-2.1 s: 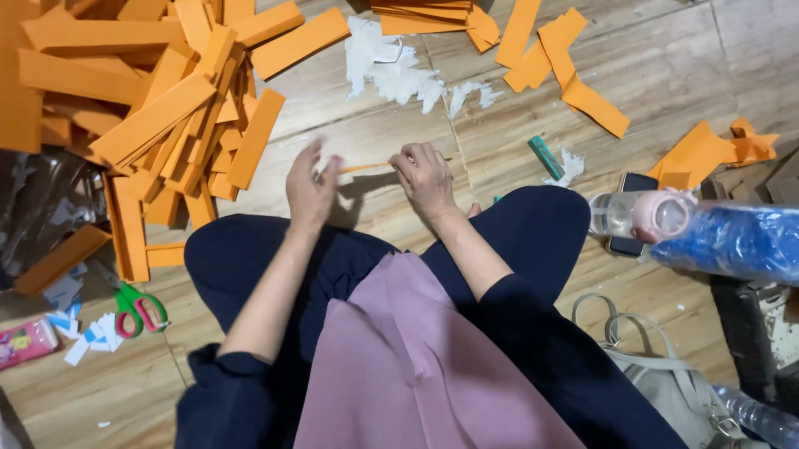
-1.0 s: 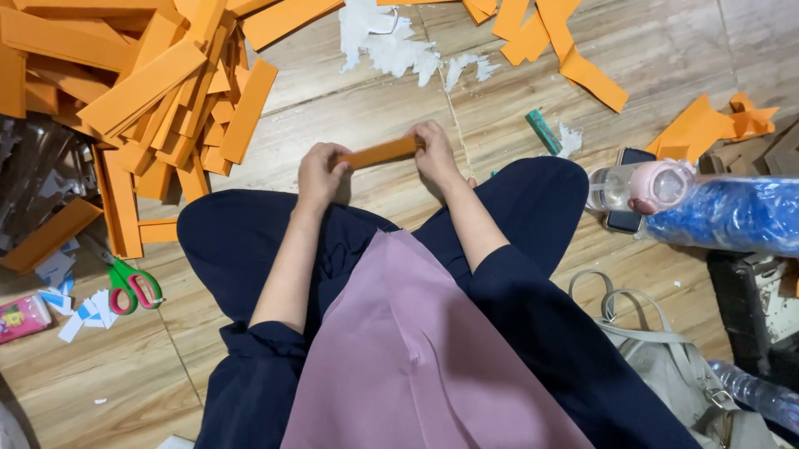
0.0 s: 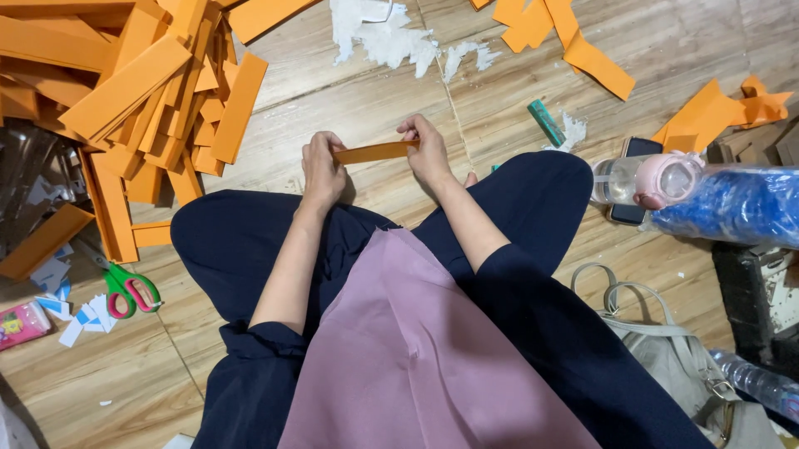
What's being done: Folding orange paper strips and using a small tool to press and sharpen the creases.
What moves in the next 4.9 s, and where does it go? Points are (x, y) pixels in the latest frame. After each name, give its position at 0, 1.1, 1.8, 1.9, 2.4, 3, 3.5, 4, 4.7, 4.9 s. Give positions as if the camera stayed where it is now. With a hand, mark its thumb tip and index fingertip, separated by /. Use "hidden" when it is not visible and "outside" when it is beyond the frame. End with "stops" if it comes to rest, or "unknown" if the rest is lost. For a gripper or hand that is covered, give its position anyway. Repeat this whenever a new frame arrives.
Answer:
orange paper strip: (375, 152) (377, 136) (376, 142) (373, 136) (382, 131) (377, 130) (380, 122) (390, 124) stops
left hand: (339, 167)/(338, 146) (349, 157)/(352, 152) (352, 146)/(350, 147) (348, 140)/(345, 142) (349, 154)/(346, 156) (346, 149)/(342, 149) (369, 140)/(364, 133) (382, 137)/(371, 139) (388, 138)/(371, 138) (392, 136)/(382, 133)
right hand: (410, 146)/(398, 133) (386, 167)/(373, 140) (376, 138)/(382, 136) (374, 132)/(383, 131) (374, 143)/(380, 145) (376, 138)/(380, 136) (378, 129)/(382, 131) (396, 132)/(402, 128) (418, 126)/(425, 123) (417, 122)/(424, 123)

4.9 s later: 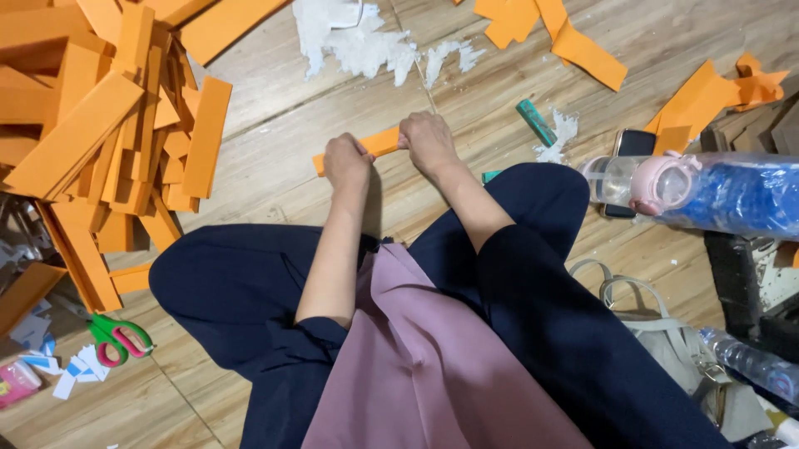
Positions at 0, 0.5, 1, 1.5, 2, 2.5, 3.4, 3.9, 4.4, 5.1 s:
orange paper strip: (372, 146) (373, 143) (370, 142) (370, 141) (369, 143) (369, 146) (359, 147) (331, 153) stops
small green creasing tool: (536, 122) (536, 122) (536, 122) (536, 122) (536, 122) (536, 122) (536, 122) (536, 122) (475, 140) (370, 172)
left hand: (373, 158)/(362, 156) (381, 150)/(373, 155) (380, 149)/(370, 151) (380, 149)/(371, 152) (380, 150)/(370, 154) (382, 152)/(369, 156) (349, 169)/(344, 167) (338, 165)/(332, 129) (358, 179)/(329, 121) (358, 191)/(315, 118)
right hand: (397, 141)/(406, 141) (400, 140)/(408, 138) (412, 134)/(417, 129) (413, 136)/(419, 135) (403, 146)/(408, 142) (409, 152)/(425, 137) (396, 157)/(394, 155) (356, 180)/(357, 185) (519, 102)/(526, 99) (366, 178)/(359, 170)

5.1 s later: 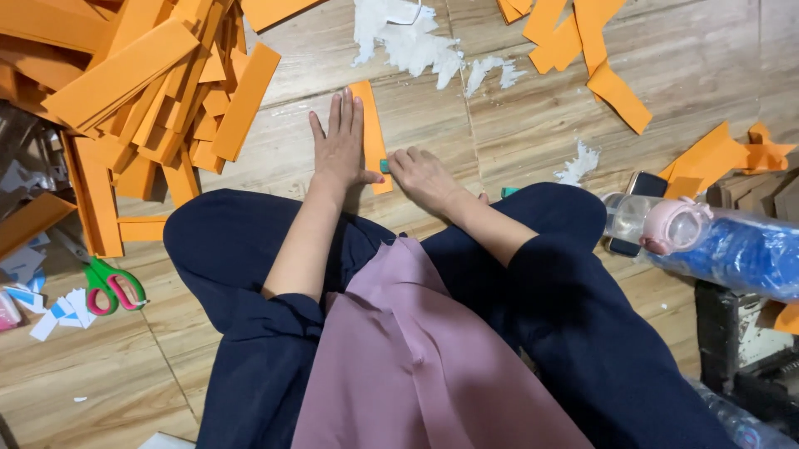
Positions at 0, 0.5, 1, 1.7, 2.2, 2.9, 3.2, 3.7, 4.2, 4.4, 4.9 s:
orange paper strip: (372, 136) (372, 136) (374, 135) (372, 132) (371, 130) (370, 137) (373, 135) (327, 96) (106, 35) stops
orange paper strip: (282, 7) (282, 7) (282, 7) (282, 7) (282, 7) (282, 7) (282, 7) (282, 7) (282, 7) (282, 7) outside
small green creasing tool: (402, 163) (398, 150) (392, 121) (389, 121) (411, 195) (422, 112) (427, 76) (540, 146) stops
left hand: (386, 180)/(359, 101) (381, 177)/(355, 97) (378, 176)/(357, 97) (379, 175)/(357, 93) (379, 180)/(356, 96) (374, 181)/(356, 97) (355, 155)/(368, 96) (278, 134)/(277, 119) (231, 62)/(231, 15) (272, 14)/outside (244, 1)/(257, 13)
right hand: (397, 168)/(392, 160) (393, 157)/(392, 145) (379, 129)/(383, 120) (381, 122)/(385, 120) (458, 230)/(413, 198) (368, 74)/(365, 69) (426, 90)/(424, 77) (478, 125)/(484, 100) (363, 158)/(372, 108) (365, 146)/(369, 97) (369, 135)/(372, 90)

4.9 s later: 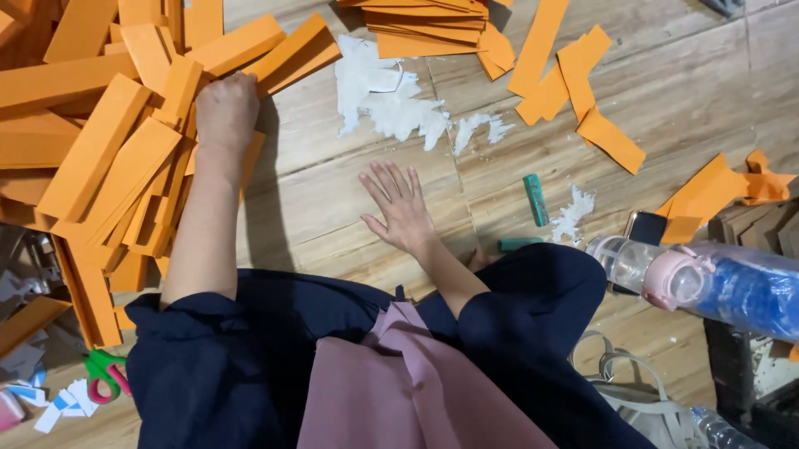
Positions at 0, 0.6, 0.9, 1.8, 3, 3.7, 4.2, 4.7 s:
orange paper strip: (287, 52) (406, 242) (404, 296) (382, 264) (391, 257) (407, 239) (411, 240) (421, 235)
left hand: (229, 94)/(243, 105) (366, 202)/(373, 203) (363, 236)/(362, 233) (350, 233)/(347, 238) (410, 261)/(397, 216) (425, 261)/(408, 210) (429, 260)/(423, 214) (434, 258)/(424, 210)
right hand: (362, 216)/(361, 175) (373, 199)/(378, 170) (383, 225)/(386, 221) (377, 225)/(383, 224) (396, 211)/(397, 215) (414, 210)/(418, 206) (420, 212)/(424, 207) (438, 202)/(438, 204)

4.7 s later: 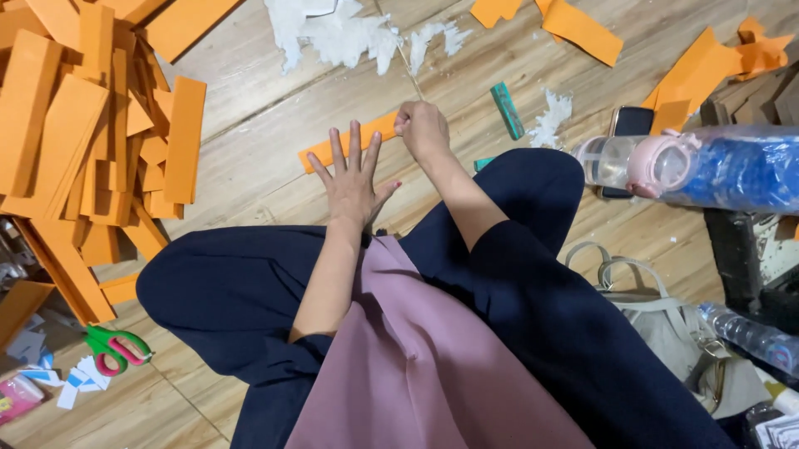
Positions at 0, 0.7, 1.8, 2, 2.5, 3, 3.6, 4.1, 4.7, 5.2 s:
orange paper strip: (356, 140) (352, 145) (328, 149) (337, 141) stops
small green creasing tool: (507, 111) (507, 111) (507, 111) (507, 111) (434, 94) (366, 139) (333, 99) (353, 121) (376, 146) (323, 53)
left hand: (399, 183)/(379, 133) (383, 188)/(377, 142) (329, 172)/(324, 129) (348, 179)/(336, 130) (345, 183)/(327, 124) (348, 186)/(317, 120) (348, 190)/(317, 115) (347, 199)/(318, 127) (349, 195)/(316, 123) (347, 192)/(316, 115)
right hand: (398, 127)/(398, 129) (376, 185)/(383, 144) (349, 187)/(352, 193) (357, 181)/(371, 180) (430, 105)/(431, 97) (348, 158)/(346, 151) (323, 103)/(328, 101) (377, 195)/(370, 192) (355, 164)/(353, 160) (312, 65)/(314, 52)

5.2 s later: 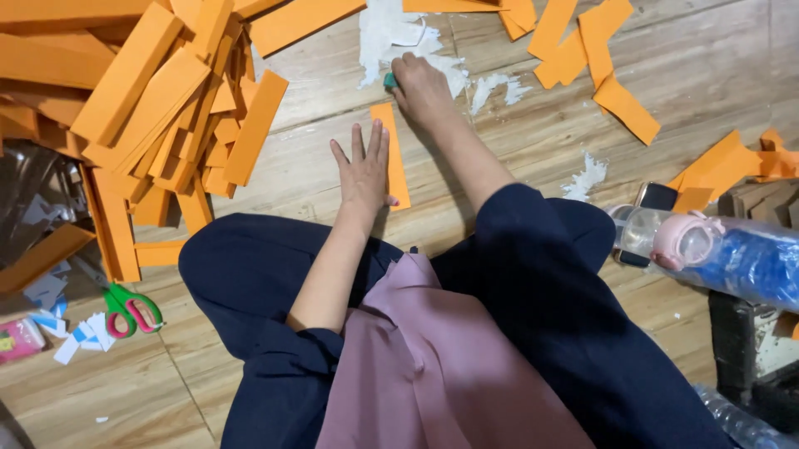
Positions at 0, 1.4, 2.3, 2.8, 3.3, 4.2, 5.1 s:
orange paper strip: (392, 156) (332, 151) (118, 72) (106, 111) stops
orange paper strip: (306, 19) (306, 19) (306, 19) (306, 19) (306, 19) (306, 19) (315, 3)
small green creasing tool: (404, 79) (545, 119) stops
left hand: (395, 205)/(386, 130) (305, 180)/(303, 183) (105, 132)/(103, 112) (289, 63)/(278, 53) (277, 33)/(276, 36) (282, 41)/(274, 26) (278, 37)/(277, 29)
right hand: (394, 87)/(401, 76) (479, 245)/(480, 227) (441, 193)/(441, 189) (389, 181)/(399, 135) (390, 168)/(400, 126) stops

